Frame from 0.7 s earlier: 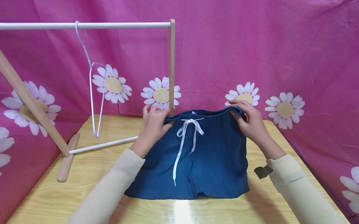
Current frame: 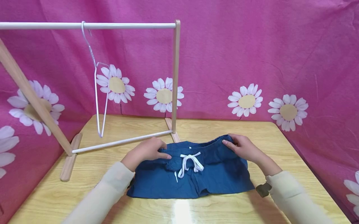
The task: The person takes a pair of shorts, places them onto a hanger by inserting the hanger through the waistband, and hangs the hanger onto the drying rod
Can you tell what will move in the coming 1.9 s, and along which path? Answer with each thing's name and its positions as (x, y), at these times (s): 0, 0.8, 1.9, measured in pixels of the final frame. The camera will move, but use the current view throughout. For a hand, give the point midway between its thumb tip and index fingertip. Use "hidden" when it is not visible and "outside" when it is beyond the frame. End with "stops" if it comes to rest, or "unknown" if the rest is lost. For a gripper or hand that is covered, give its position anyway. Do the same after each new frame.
left hand: (171, 154) (137, 134) (107, 69)
right hand: (226, 142) (220, 137) (223, 140)

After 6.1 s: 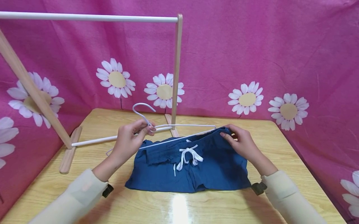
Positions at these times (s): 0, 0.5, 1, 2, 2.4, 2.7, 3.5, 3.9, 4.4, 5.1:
white wire hanger: (151, 126) (153, 129) (159, 127) (170, 124) (170, 123) (172, 123) (185, 125) (187, 126) (188, 129) (204, 115)
left hand: (157, 127) (158, 129) (163, 127) (175, 123) (175, 122) (177, 122) (189, 124) (192, 125) (191, 126) (180, 144)
right hand: (221, 132) (221, 132) (217, 129) (204, 127) (202, 126) (202, 125) (199, 126) (199, 127) (200, 129) (211, 122)

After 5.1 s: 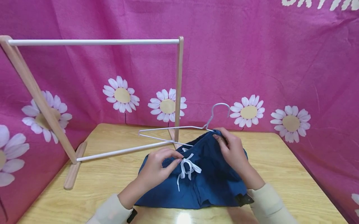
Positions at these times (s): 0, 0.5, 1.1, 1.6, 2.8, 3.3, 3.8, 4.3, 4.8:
dark blue drawstring shorts: (197, 176) (197, 176) (197, 176) (194, 172) (194, 172) (195, 175) (195, 178) (193, 182) (191, 182)
white wire hanger: (206, 127) (208, 127) (214, 126) (225, 123) (224, 133) (215, 137) (205, 142) (198, 142) (199, 139)
left hand: (183, 156) (176, 156) (171, 167) (166, 149) (157, 135) (164, 141) (174, 146) (182, 148) (181, 146)
right hand: (214, 133) (216, 133) (220, 132) (230, 131) (231, 137) (224, 140) (217, 143) (212, 142) (211, 140)

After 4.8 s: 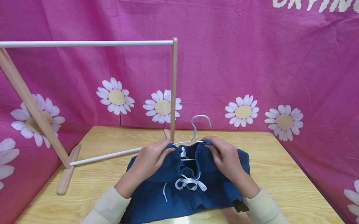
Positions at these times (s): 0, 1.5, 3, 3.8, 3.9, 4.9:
dark blue drawstring shorts: (187, 183) (183, 176) (184, 168) (184, 168) (184, 167) (187, 168)
white wire hanger: (194, 140) (192, 124) (188, 108) (186, 108) (187, 107) (192, 109)
left hand: (176, 147) (152, 137) (140, 125) (139, 127) (138, 128) (145, 128)
right hand: (207, 141) (230, 140) (233, 130) (234, 127) (234, 124) (239, 129)

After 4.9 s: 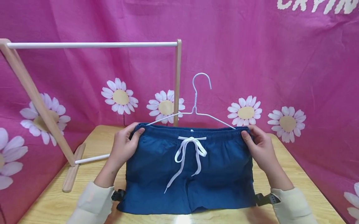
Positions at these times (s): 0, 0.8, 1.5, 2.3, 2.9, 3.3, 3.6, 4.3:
dark blue drawstring shorts: (190, 168) (164, 163) (142, 154) (123, 146) (109, 145) (103, 144) (104, 136) (118, 122)
white wire hanger: (195, 110) (174, 103) (141, 92) (117, 82) (96, 79) (89, 78) (92, 73) (108, 58)
left hand: (149, 127) (125, 119) (94, 116) (70, 112) (47, 116) (41, 116) (46, 111) (66, 91)
right hand: (242, 130) (234, 137) (231, 143) (231, 148) (229, 150) (229, 150) (229, 151) (233, 154)

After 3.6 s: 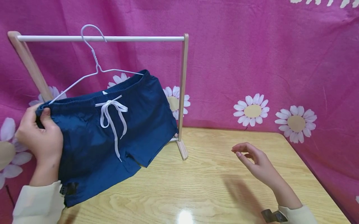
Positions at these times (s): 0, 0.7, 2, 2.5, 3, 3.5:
dark blue drawstring shorts: (109, 131) (124, 117) (127, 119) (129, 119) (133, 122) (133, 122)
white wire hanger: (99, 68) (115, 53) (125, 60) (128, 61) (137, 68) (138, 68)
left hand: (54, 104) (73, 85) (85, 87) (89, 88) (101, 94) (99, 98)
right hand: (234, 149) (238, 152) (236, 155) (237, 157) (237, 159) (237, 162)

